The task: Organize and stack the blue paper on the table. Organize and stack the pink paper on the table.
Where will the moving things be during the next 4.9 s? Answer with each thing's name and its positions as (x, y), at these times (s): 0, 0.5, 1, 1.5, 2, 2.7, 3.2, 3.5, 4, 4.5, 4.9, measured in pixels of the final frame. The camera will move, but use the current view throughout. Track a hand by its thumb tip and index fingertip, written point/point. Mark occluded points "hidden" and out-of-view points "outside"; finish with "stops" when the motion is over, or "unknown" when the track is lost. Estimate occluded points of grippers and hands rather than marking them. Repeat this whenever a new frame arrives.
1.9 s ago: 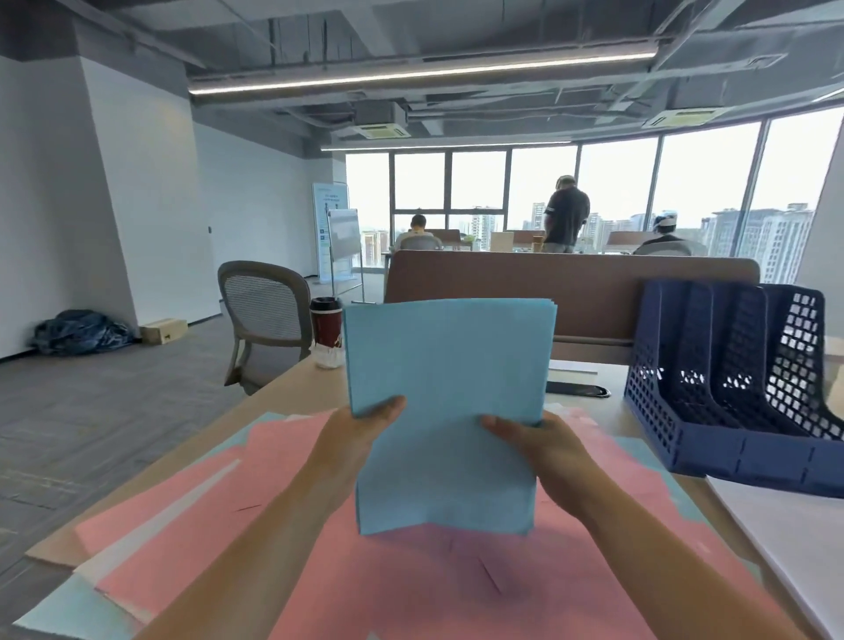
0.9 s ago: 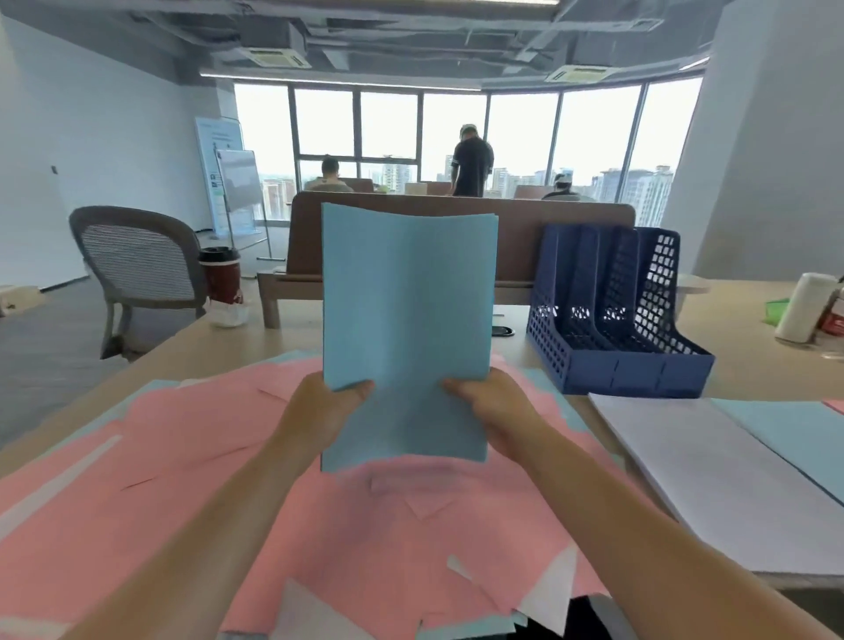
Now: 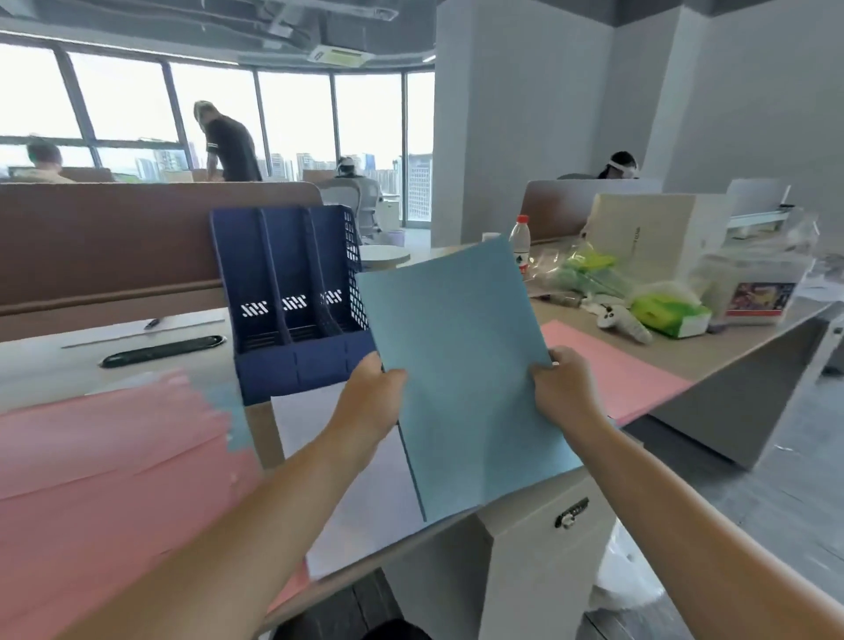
stack of blue paper: (468, 380) (511, 389) (511, 402) (513, 405) (503, 409) stops
stack of pink paper: (92, 442) (92, 442) (92, 442) (92, 442) (92, 442) (92, 442) outside outside outside outside outside
left hand: (409, 379)/(427, 366) (457, 378)/(458, 375) (444, 383)/(444, 382) (445, 390)/(438, 383) (447, 382)/(444, 374) (93, 481)/(117, 482) outside outside outside outside outside
right hand: (537, 374)/(528, 370) (557, 369)/(554, 373) (557, 380)/(552, 384) (553, 380)/(549, 386) (510, 375)/(512, 370) (188, 457)/(199, 437) outside/(11, 469) outside outside outside outside

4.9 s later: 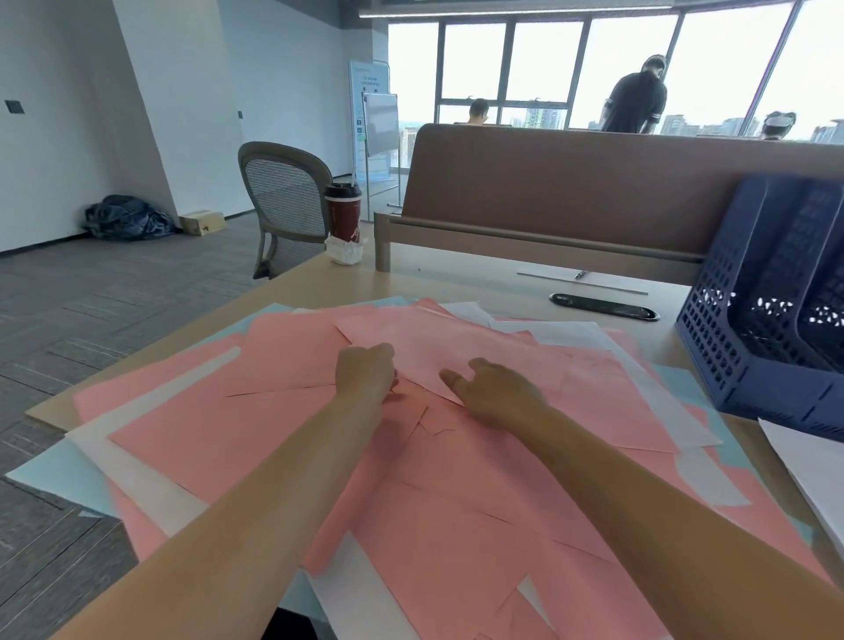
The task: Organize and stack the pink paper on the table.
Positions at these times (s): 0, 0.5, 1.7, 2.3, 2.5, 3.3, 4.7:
stack of pink paper: (442, 356) (453, 357) (472, 390) (467, 381) (468, 383) (512, 406) (501, 396)
left hand: (390, 355)/(392, 356) (422, 346)/(418, 348) (437, 398)/(428, 393) (420, 358)/(430, 355) (422, 359)/(430, 355) (492, 416)/(486, 408) (471, 392)/(472, 378)
right hand: (443, 368)/(471, 365) (449, 354)/(458, 368) (553, 378)/(556, 385) (542, 357)/(543, 344) (539, 354)/(551, 350) (583, 388)/(602, 402) (592, 401)/(591, 397)

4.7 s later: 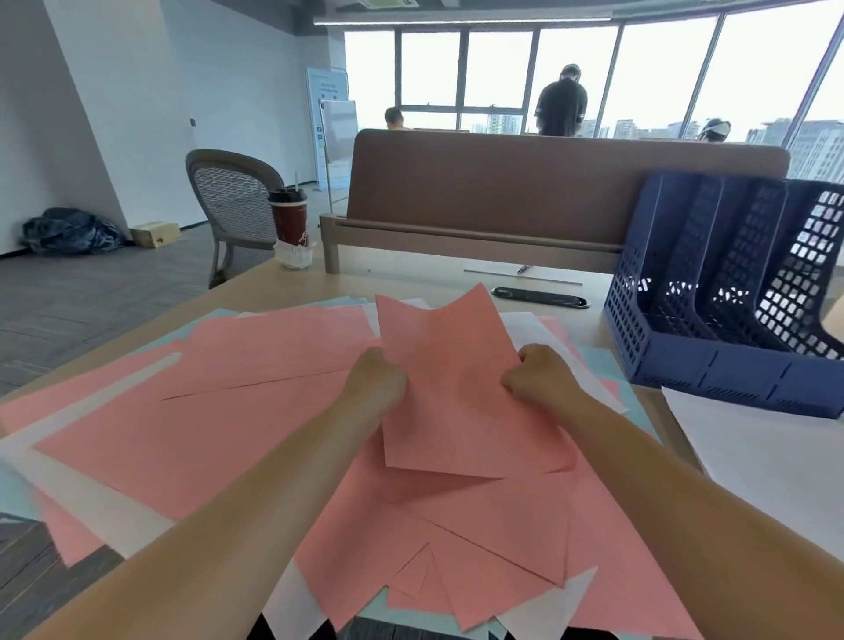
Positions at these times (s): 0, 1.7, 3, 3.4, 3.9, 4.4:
stack of pink paper: (458, 389) (476, 406) (504, 388) (482, 420) (485, 412) (486, 284)
left hand: (400, 378)/(405, 366) (389, 403)/(400, 395) (409, 391)/(402, 396) (387, 378)/(398, 368) (411, 344)/(407, 363) (398, 272)/(396, 253)
right hand: (515, 380)/(514, 377) (577, 403)/(579, 397) (573, 413)/(566, 400) (555, 415)/(543, 409) (538, 401)/(529, 387) (554, 299)/(550, 284)

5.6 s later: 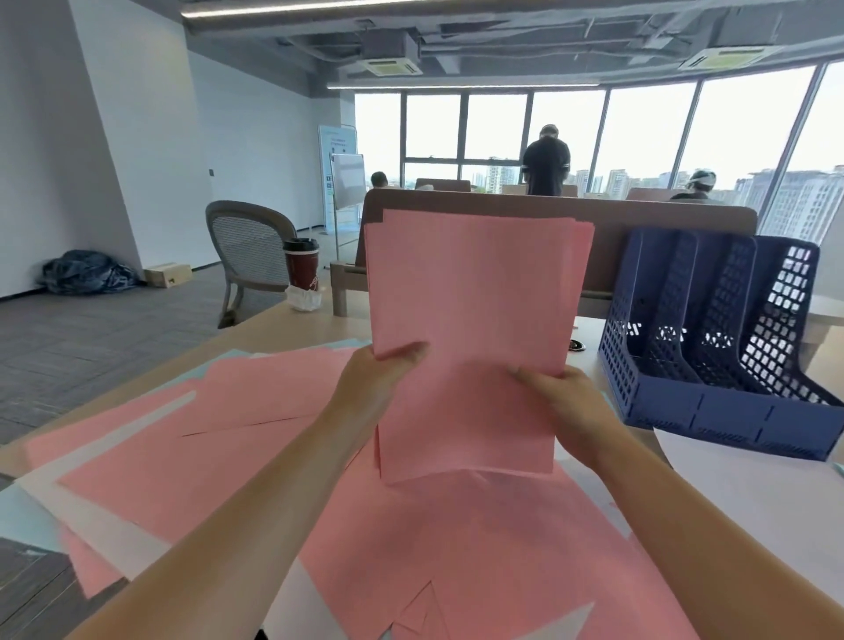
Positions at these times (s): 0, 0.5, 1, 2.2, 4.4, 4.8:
stack of pink paper: (471, 346) (454, 346) (290, 370) (298, 383) (258, 472) (243, 479)
left hand: (429, 350)/(429, 346) (416, 377)/(415, 369) (232, 393)/(250, 383) (232, 405)/(251, 398) unknown
right hand: (506, 368)/(504, 372) (489, 383)/(487, 380) (332, 376)/(332, 383) (372, 386)/(374, 378) (336, 426)/(331, 430) (321, 436)/(319, 432)

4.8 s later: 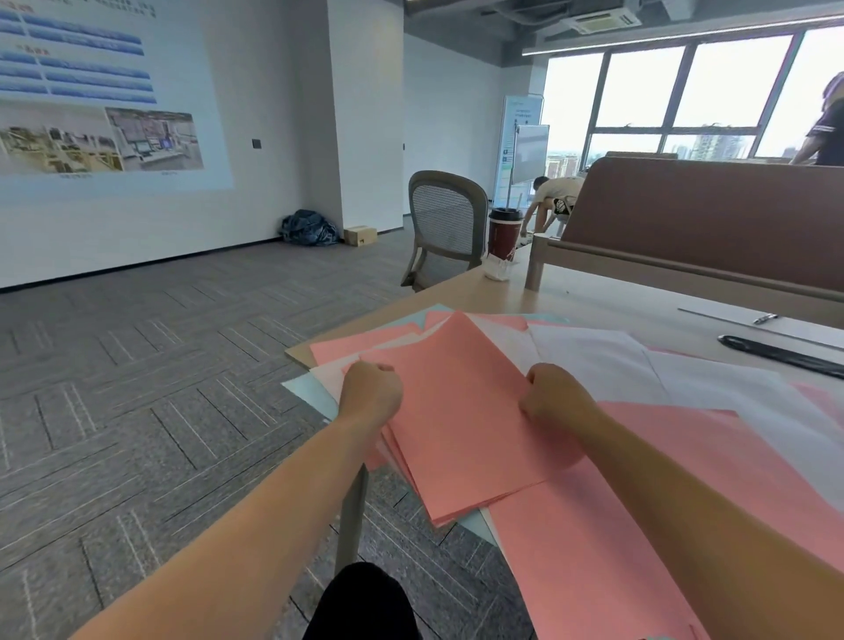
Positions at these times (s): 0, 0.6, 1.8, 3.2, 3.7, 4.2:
stack of pink paper: (464, 416) (477, 407) (577, 490) (601, 494) (621, 476) (646, 491)
left hand: (386, 382)/(393, 373) (422, 403)/(411, 382) (486, 439)/(498, 447) (527, 452)/(525, 413) (534, 444)/(549, 420) (551, 443)/(568, 437)
right hand: (534, 398)/(530, 394) (549, 398)/(540, 388) (609, 476)/(638, 470) (619, 454)/(658, 444) (763, 486)/(764, 478) (704, 459)/(739, 469)

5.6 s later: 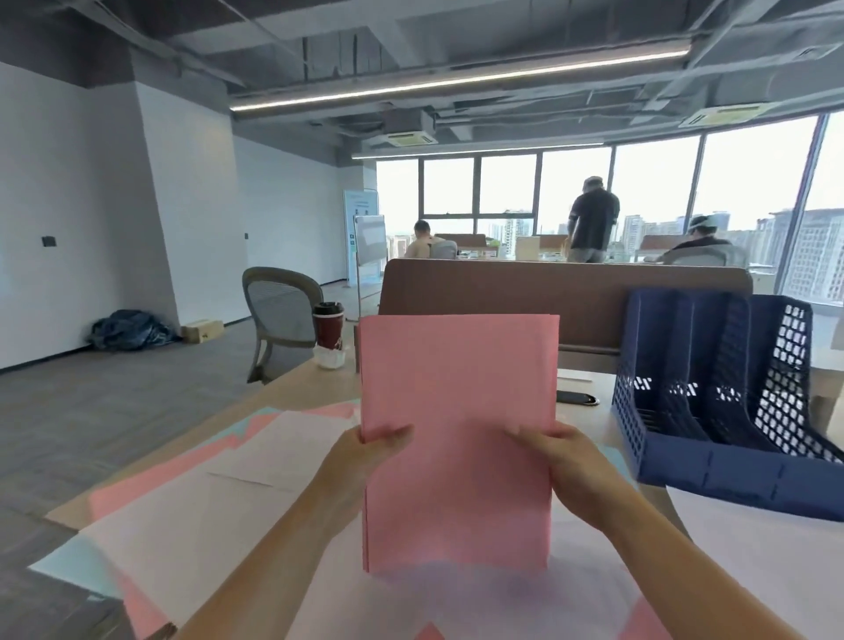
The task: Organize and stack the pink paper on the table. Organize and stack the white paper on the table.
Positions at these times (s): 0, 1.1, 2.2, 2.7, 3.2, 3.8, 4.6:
stack of pink paper: (458, 441) (502, 420) outside outside outside outside outside
left hand: (414, 436)/(420, 428) (471, 473)/(466, 463) outside outside outside outside (694, 536)/(714, 543)
right hand: (504, 431)/(492, 429) (542, 481)/(545, 486) outside outside outside outside (756, 538)/(747, 535)

